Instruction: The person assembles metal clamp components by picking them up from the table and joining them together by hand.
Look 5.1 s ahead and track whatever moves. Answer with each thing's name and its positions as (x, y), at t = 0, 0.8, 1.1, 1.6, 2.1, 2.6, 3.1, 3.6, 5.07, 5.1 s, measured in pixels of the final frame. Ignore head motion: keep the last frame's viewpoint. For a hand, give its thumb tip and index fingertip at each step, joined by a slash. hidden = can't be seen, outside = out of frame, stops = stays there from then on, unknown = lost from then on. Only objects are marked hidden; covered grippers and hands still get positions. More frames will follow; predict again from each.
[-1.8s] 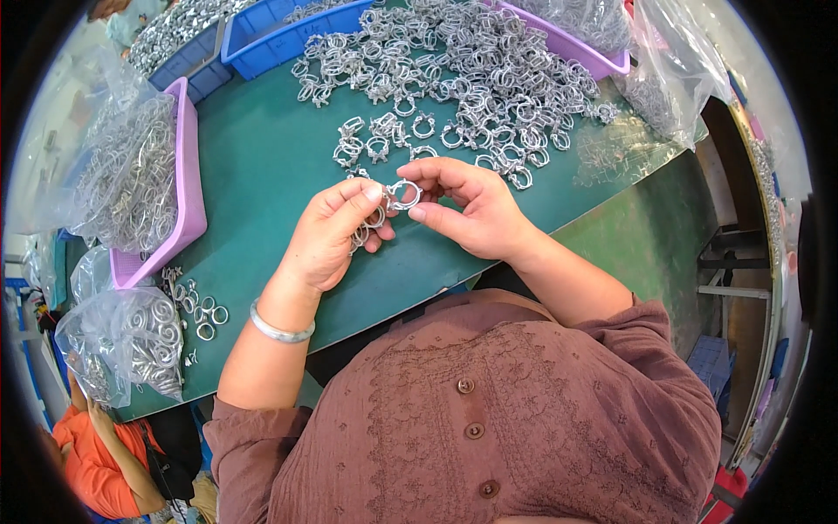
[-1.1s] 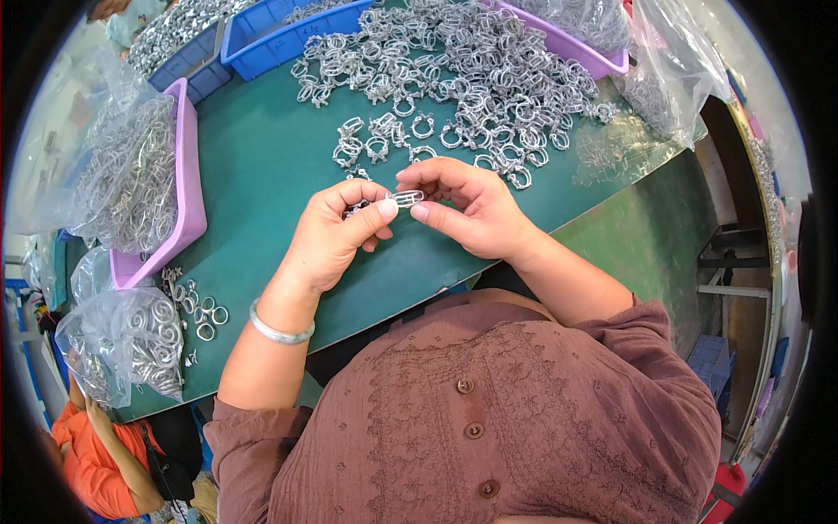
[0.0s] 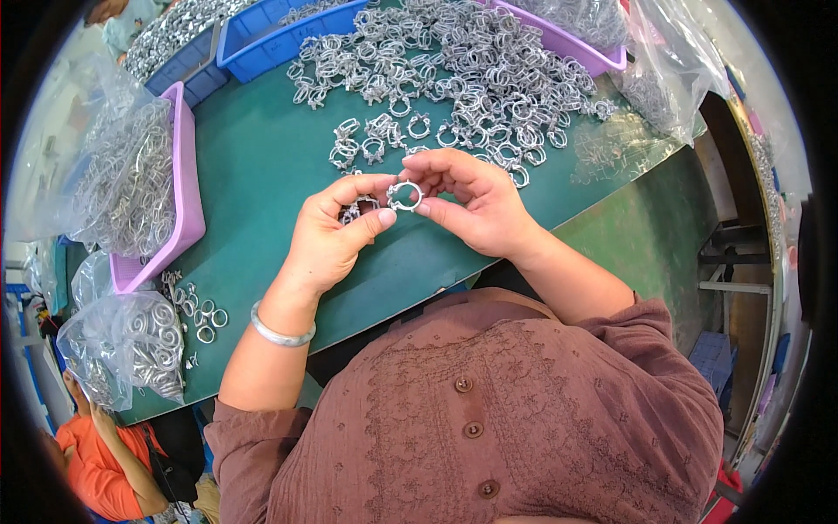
bunch of metal clamps: (357, 210) (366, 213) (378, 223) (332, 201) hidden hidden hidden hidden hidden hidden
metal wire clamp: (405, 196) (402, 195) (400, 198) (349, 157) hidden hidden hidden hidden hidden hidden
metal wire clamp: (355, 178) (355, 178) (355, 178) (355, 178) (355, 178) (355, 178) (373, 201) (399, 203) stops
left hand: (394, 216)/(395, 184) (389, 206)/(402, 194) (385, 199)/(399, 196) (322, 160)/(348, 147) unknown

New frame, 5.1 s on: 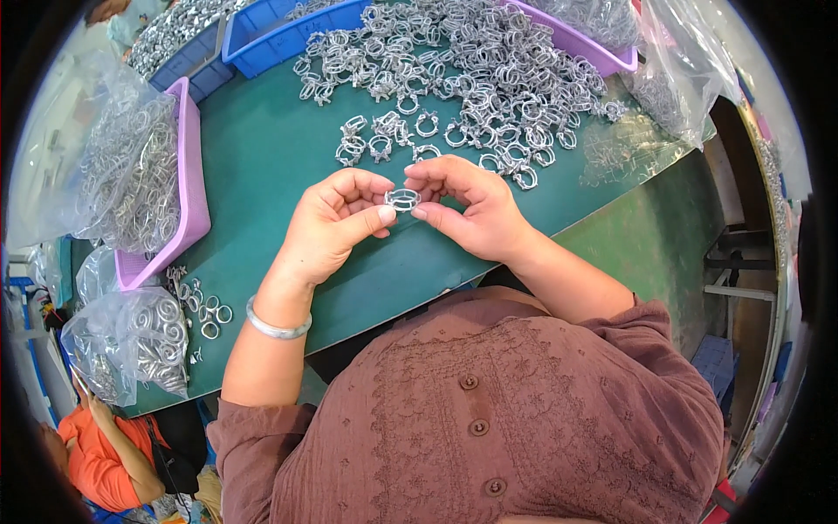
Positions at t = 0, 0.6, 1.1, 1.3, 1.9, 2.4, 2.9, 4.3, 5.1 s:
metal wire clamp: (402, 200) (402, 197) (397, 194) (373, 179) (369, 177) (367, 177) (358, 211) (362, 228) (361, 229)
metal wire clamp: (427, 153) (427, 153) (427, 153) (427, 153) (422, 162) (416, 162) (412, 174) (399, 195) (396, 194)
left hand: (391, 210)/(391, 184) (391, 218)/(390, 170) (386, 202)/(395, 176) (354, 177)/(381, 168) (346, 171)/(380, 165) (342, 170)/(379, 164) (336, 162)/(367, 179) (375, 186)/(395, 192) (372, 186)/(393, 188)
right hand: (420, 210)/(411, 175) (423, 205)/(414, 169) (423, 202)/(414, 168) (428, 191)/(420, 165) (434, 159)/(430, 158) (427, 171)/(414, 148) (421, 187)/(407, 147) (420, 192)/(405, 156) unknown

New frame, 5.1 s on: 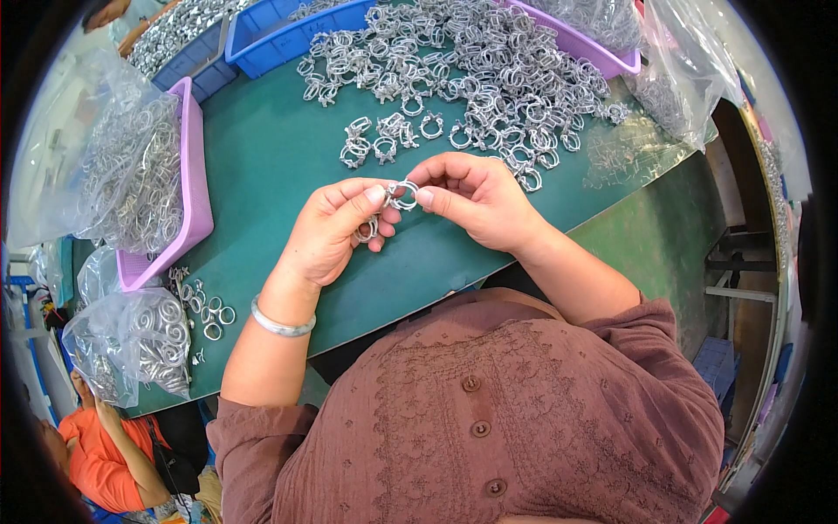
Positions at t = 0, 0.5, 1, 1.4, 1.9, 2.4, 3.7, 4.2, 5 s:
metal wire clamp: (367, 231) (366, 229) (363, 204) (364, 203) (364, 205) (370, 227) (363, 229) stops
metal wire clamp: (402, 195) (402, 197) (406, 195) (407, 194) (407, 194) (399, 196) (371, 214) stops
metal wire clamp: (431, 126) (431, 126) (431, 126) (431, 126) (431, 126) (431, 126) (399, 193) stops
left hand: (377, 188)/(399, 190) (379, 189)/(398, 186) (388, 203)/(394, 175) (390, 203)/(395, 178) (392, 204)/(396, 181) (381, 195)/(394, 181) (373, 183)/(388, 189) (377, 183)/(390, 188) unknown

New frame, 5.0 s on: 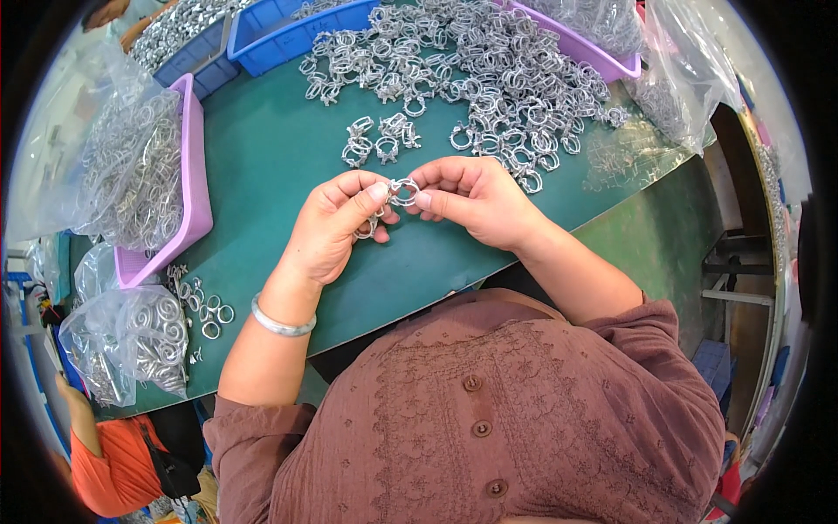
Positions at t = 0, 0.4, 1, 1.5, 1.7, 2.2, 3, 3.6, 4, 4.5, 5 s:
metal wire clamp: (363, 228) (363, 228) (363, 229) (365, 229) (365, 230) (366, 230) (366, 231) (366, 227) (369, 208) stops
metal wire clamp: (374, 213) (374, 212) (375, 214) (376, 216) (376, 217) (378, 217) (379, 218) (364, 198) hidden hidden hidden
right hand: (419, 198)/(406, 189) (425, 190)/(406, 190) (421, 201)/(410, 191) (419, 201)/(410, 189) (420, 202)/(410, 186) (424, 210)/(414, 175) (425, 206)/(413, 172) (426, 202)/(414, 182) (428, 200)/(421, 187) (428, 205)/(417, 175) (431, 203)/(419, 172)

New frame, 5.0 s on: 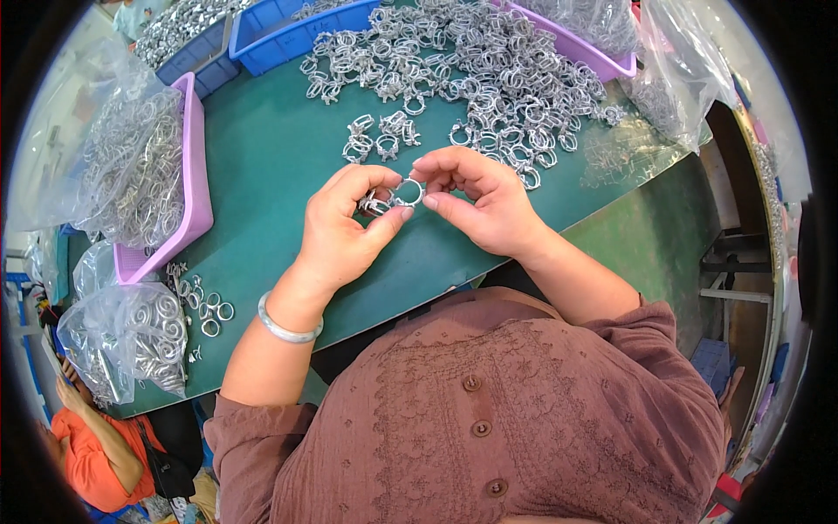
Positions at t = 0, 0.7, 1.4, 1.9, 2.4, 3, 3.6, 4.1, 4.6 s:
metal wire clamp: (373, 204) (375, 205) (378, 208) (380, 209) (382, 210) (366, 200) (372, 203) (344, 184) (317, 190)
metal wire clamp: (407, 193) (408, 190) (405, 188) (406, 190) (407, 191) (402, 185) (409, 189) (379, 157) (304, 158)
left hand: (405, 212)/(395, 183) (404, 210)/(391, 177) (398, 204)/(388, 165) (398, 205)/(393, 167) (401, 205)/(397, 168) (402, 201)/(390, 160) (404, 210)/(402, 172) (375, 176)/(373, 142) (279, 136)/(315, 131)
right hand: (432, 199)/(419, 169) (429, 196)/(418, 158) (427, 190)/(413, 177) (427, 188)/(414, 178) (427, 189)/(418, 180) (432, 178)/(420, 179) (433, 182)/(422, 181) (436, 181)/(426, 177) (433, 190)/(424, 185)

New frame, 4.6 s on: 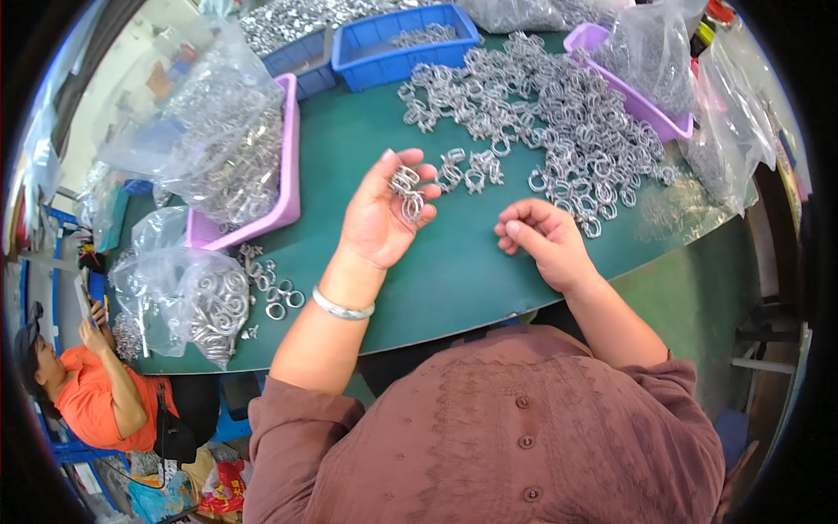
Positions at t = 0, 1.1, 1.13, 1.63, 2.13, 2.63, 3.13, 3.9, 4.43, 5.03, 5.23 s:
metal wire clamp: (448, 179) (448, 179) (448, 179) (466, 179) (446, 181) (455, 185) (456, 184) stops
left hand: (386, 152)/(417, 155) (445, 148)/(443, 130) (446, 151)/(442, 135) (463, 194)/(464, 181) (451, 201)/(437, 159) (453, 202)/(448, 178) (453, 203)/(447, 174) (445, 193)/(440, 165) (446, 195)/(438, 161) stops
right hand: (510, 226)/(502, 220) (495, 239)/(486, 229) (493, 240)/(484, 230) (496, 217)/(486, 201) (458, 180)/(450, 174) (473, 180)/(462, 174) (472, 183)/(464, 179) (471, 193)/(463, 177) (473, 193)/(462, 168) stops

